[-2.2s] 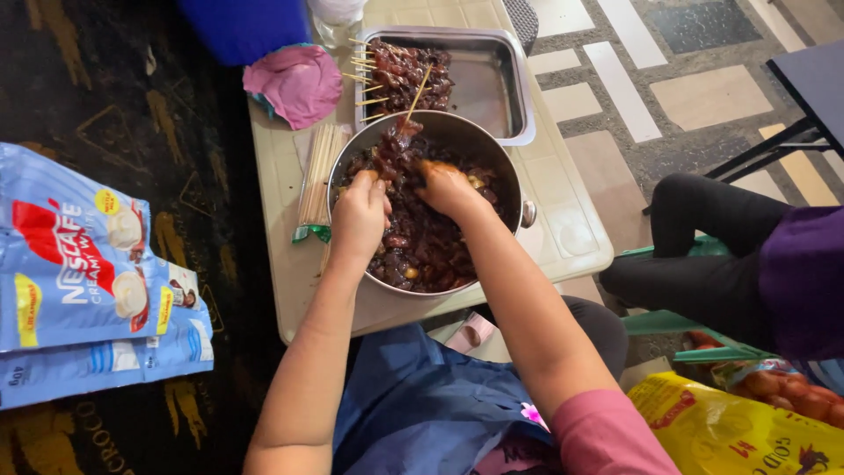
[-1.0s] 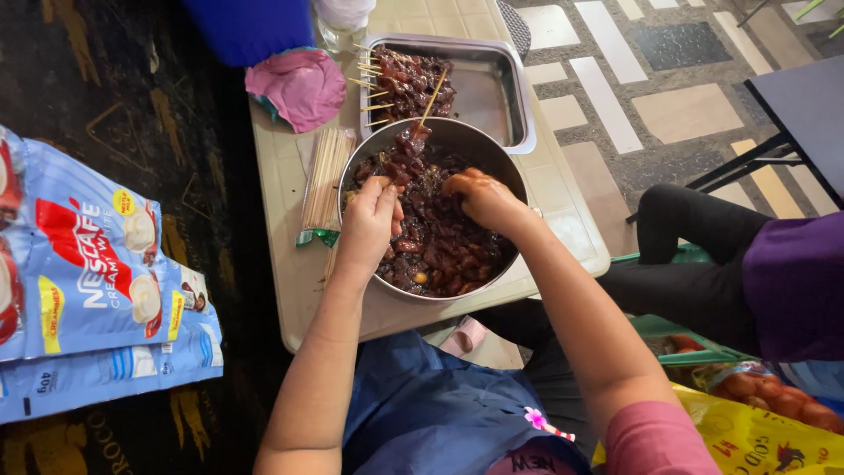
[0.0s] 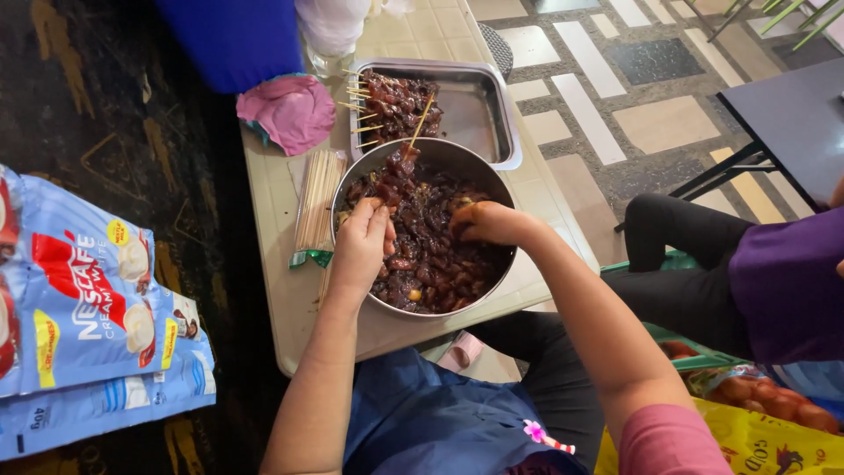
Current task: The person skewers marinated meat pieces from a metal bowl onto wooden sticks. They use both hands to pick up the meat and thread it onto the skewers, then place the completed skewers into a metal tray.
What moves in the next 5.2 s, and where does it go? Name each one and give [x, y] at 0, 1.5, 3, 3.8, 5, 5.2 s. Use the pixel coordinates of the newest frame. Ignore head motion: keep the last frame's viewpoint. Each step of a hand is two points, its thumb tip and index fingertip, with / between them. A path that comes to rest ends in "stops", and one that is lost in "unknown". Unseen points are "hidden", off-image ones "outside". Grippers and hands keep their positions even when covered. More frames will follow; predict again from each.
wooden skewer loaded with meat: [400, 168] [424, 197] [423, 202] [427, 199] [437, 207] [439, 206]
marinated meat piece: [460, 222] [475, 148] [473, 151] [474, 150] [476, 158] [476, 157]
left hand: [383, 209]/[394, 212] [395, 224]/[397, 224] [400, 227]/[400, 225] [402, 227]/[402, 224] [418, 234]/[419, 233] [419, 233]/[423, 234]
right hand: [461, 239]/[451, 230] [472, 140]/[468, 141] [474, 139]/[469, 140] [478, 140]/[471, 142] [486, 144]/[474, 146] [486, 144]/[474, 148]

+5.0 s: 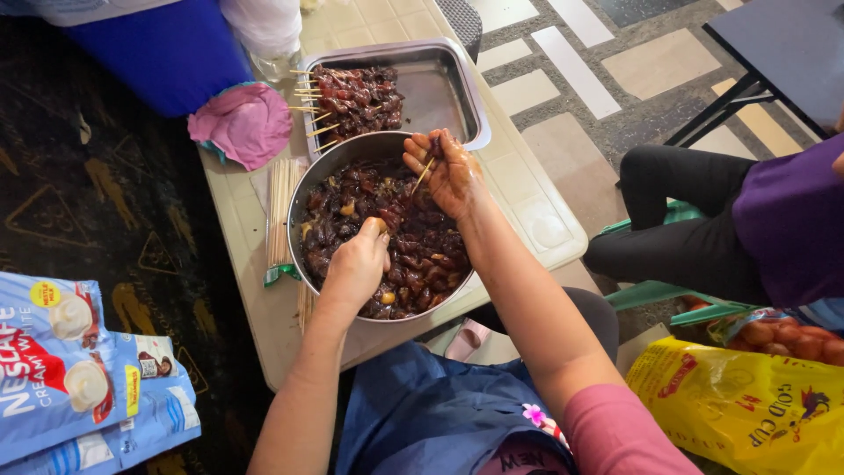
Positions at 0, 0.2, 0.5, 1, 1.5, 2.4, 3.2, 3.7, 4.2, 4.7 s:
wooden skewer loaded with meat: [402, 205] [403, 203] [403, 205] [399, 189] [346, 172] [372, 190] [388, 195] stops
marinated meat piece: [437, 145] [436, 144] [433, 147] [406, 167] [353, 140] [397, 154] [426, 141] [431, 142] [425, 147] [434, 145]
left hand: [384, 236]/[387, 234] [385, 236]/[390, 235] [389, 238]/[396, 242] [382, 231]/[390, 228] [338, 220]/[348, 214] [352, 228]/[363, 226] [362, 234]/[366, 231] stops
right hand: [444, 128]/[432, 133] [444, 129]/[431, 135] [440, 132]/[427, 137] [406, 148]/[389, 151] [372, 180]/[368, 162] [412, 159]/[416, 146] [430, 130]/[430, 126] [436, 124]/[436, 125] [427, 129]/[424, 134] [445, 122]/[432, 128]

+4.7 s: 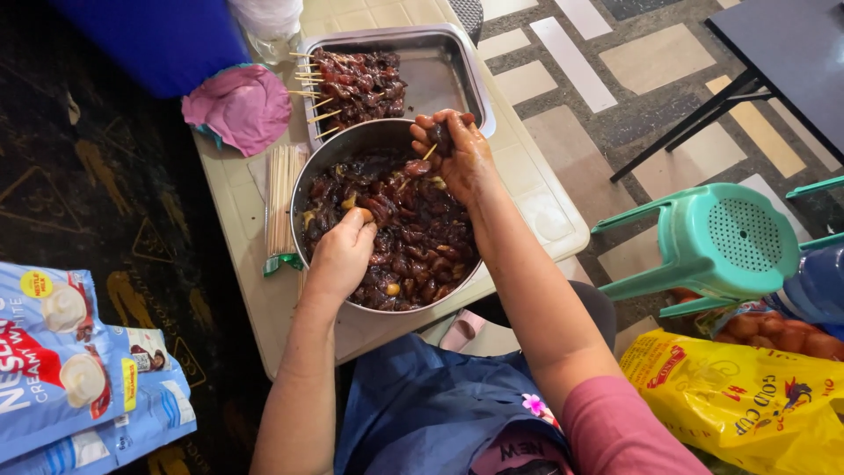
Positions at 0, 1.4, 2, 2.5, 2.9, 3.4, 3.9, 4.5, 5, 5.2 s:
marinated meat piece: [440, 135] [432, 143] [430, 144] [431, 145] [430, 147] [428, 148] [426, 149] [431, 147] [425, 151] [423, 150]
right hand: [453, 111]/[439, 116] [441, 114]/[431, 118] [438, 117]/[428, 125] [438, 119]/[428, 127] [437, 121]/[425, 127] [435, 120]/[424, 129] [434, 122]/[421, 131] [444, 117]/[430, 122] [433, 125]/[423, 132] [432, 127]/[422, 135]

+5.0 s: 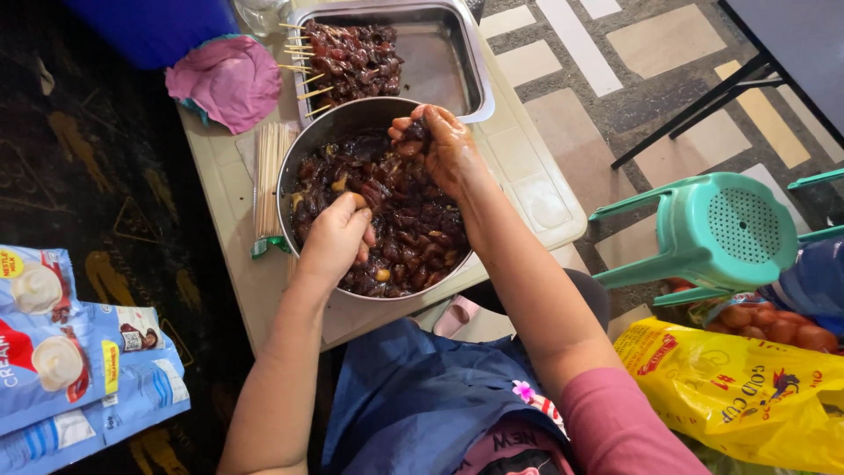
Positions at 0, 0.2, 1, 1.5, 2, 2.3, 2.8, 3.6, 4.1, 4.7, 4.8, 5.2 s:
wooden skewer loaded with meat: [390, 169] [389, 167] [393, 148] [390, 132] [377, 124] [355, 71] [354, 71] hidden hidden hidden hidden hidden
bare wooden skewer: hidden hidden hidden hidden hidden hidden hidden hidden [276, 282] [312, 170] [333, 142] [342, 146]
marinated meat piece: [417, 132] [415, 130] [413, 116] [396, 97] [393, 86] hidden hidden hidden hidden hidden hidden hidden
left hand: [364, 211]/[373, 210] [361, 212]/[366, 212] [367, 204]/[372, 196] [380, 200]/[387, 195] [354, 179]/[364, 174] [291, 79]/[297, 77] [290, 30]/[283, 18] [295, 279]/[292, 273] [256, 329]/[260, 311] [302, 235]/[310, 220] [321, 211]/[332, 202] [328, 210]/[339, 204]
right hand: [425, 104]/[415, 111] [424, 106]/[413, 114] [390, 144]/[383, 125] [381, 159]/[371, 142] [370, 184]/[367, 160] [375, 219]/[363, 180] [398, 214]/[392, 199] [415, 243]/[401, 215] [389, 185]/[386, 157] [390, 240]/[379, 226] [382, 196]/[372, 177] [356, 177]/[356, 165]

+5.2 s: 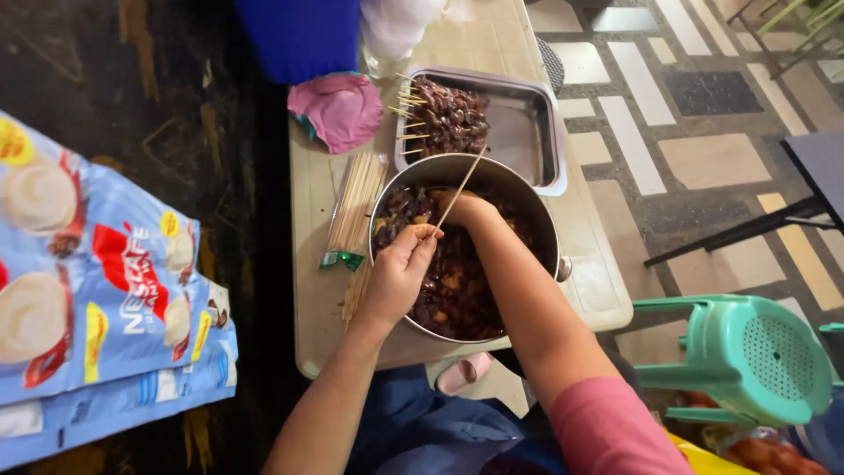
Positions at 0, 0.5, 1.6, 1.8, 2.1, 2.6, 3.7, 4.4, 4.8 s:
right hand: [428, 215]/[429, 204] [449, 273]/[441, 251] [475, 295]/[459, 246] [483, 316]/[464, 276] [445, 270]/[441, 257] [457, 281]/[453, 258] [434, 268]/[437, 266] [437, 274]/[438, 263] [458, 295]/[458, 282]

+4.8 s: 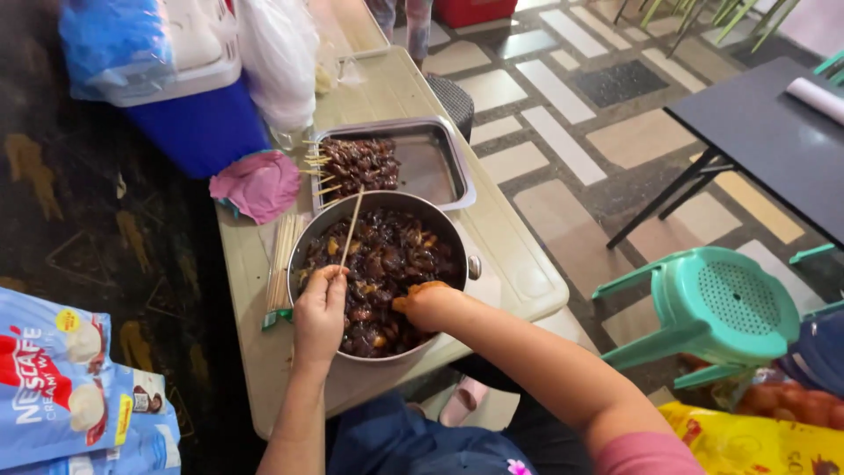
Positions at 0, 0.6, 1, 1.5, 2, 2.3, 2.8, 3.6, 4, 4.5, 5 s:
bare wooden skewer: [352, 228] [348, 232] [339, 223] [336, 227] [339, 227] [336, 224] [329, 218] [338, 218] [340, 217] [353, 229] [344, 219]
marinated meat piece: hidden hidden hidden hidden hidden hidden hidden [400, 239] [385, 235] [398, 224] [361, 243]
left hand: [339, 275]/[346, 272] [338, 279]/[343, 275] [329, 270]/[333, 265] [326, 277]/[333, 272] [329, 277]/[333, 271] [327, 275]/[330, 268] [323, 274]/[329, 270] [325, 270]/[333, 267] stops
right hand: [403, 319]/[400, 307] [380, 285]/[369, 283] [367, 265]/[354, 257] [379, 274]/[371, 264] [386, 272]/[375, 267] [395, 282]/[391, 279] [397, 254]/[383, 236] [400, 243]/[391, 230] [396, 229]/[393, 240] [395, 223]/[392, 223] [364, 253]/[362, 248]

